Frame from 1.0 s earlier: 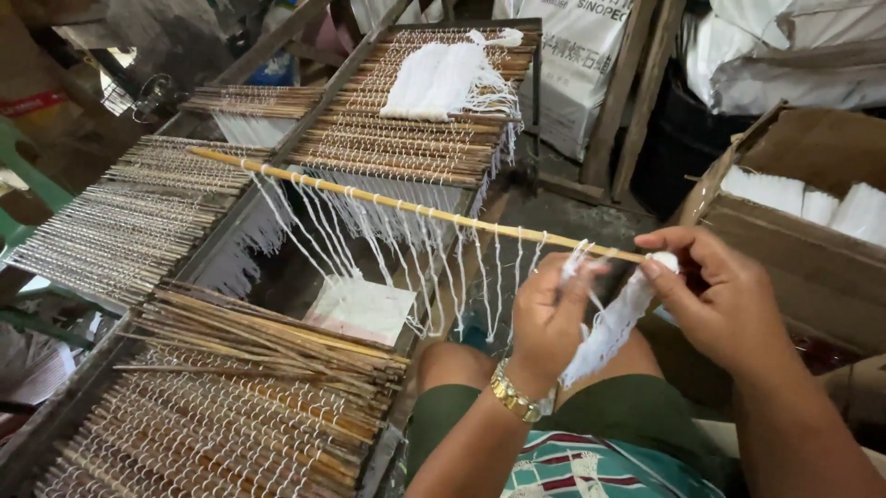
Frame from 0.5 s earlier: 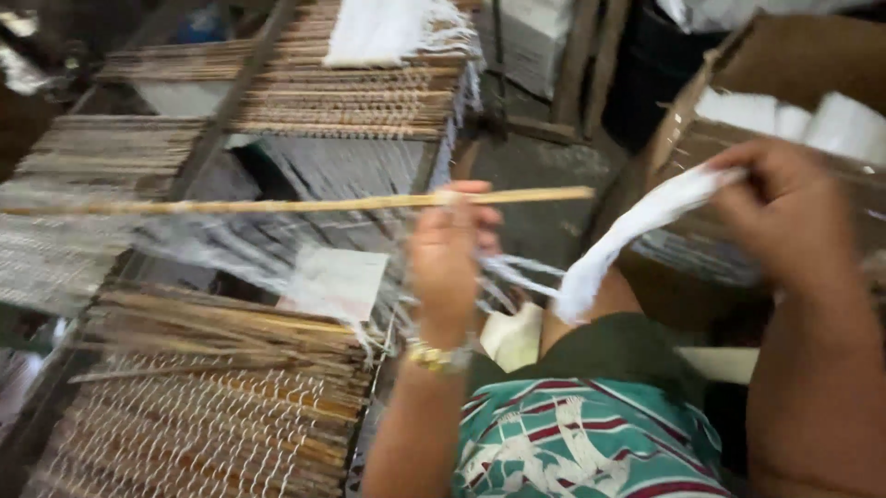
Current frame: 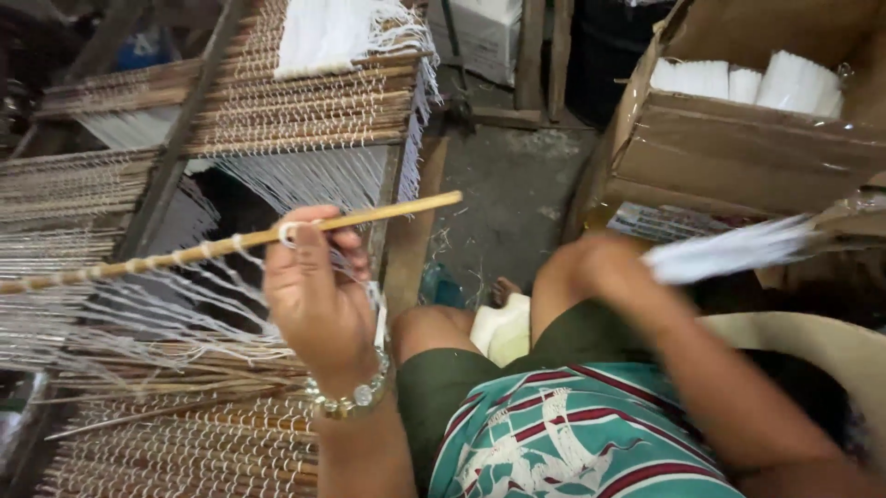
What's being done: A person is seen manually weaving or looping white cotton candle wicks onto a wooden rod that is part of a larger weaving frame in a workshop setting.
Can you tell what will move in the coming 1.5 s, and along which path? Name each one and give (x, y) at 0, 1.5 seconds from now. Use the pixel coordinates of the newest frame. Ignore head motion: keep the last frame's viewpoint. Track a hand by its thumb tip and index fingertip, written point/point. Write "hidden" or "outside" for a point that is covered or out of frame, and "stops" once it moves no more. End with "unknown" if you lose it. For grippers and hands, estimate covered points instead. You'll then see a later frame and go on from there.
wooden rod with hanging white wicks: (187, 255) (257, 201)
small bundle of white cotton wicks: (723, 253) (574, 313)
left hand: (304, 228)/(332, 216) (501, 204)/(488, 204)
right hand: (603, 256)/(579, 244) (545, 176)/(531, 173)

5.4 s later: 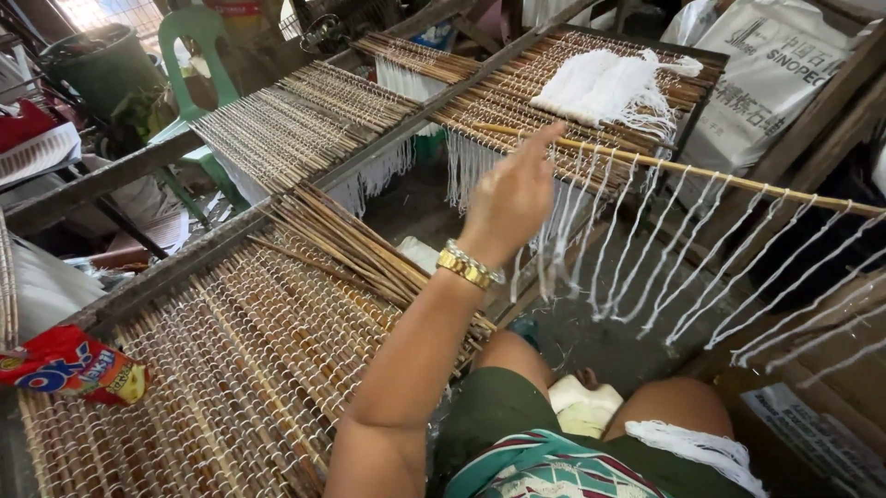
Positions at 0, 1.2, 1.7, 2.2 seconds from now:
wooden rod with hanging white wicks: (688, 169) (713, 189) (712, 188) (659, 127)
left hand: (543, 165)/(561, 134) (676, 222)/(699, 162) (677, 225)/(703, 172) (670, 290)/(694, 252)

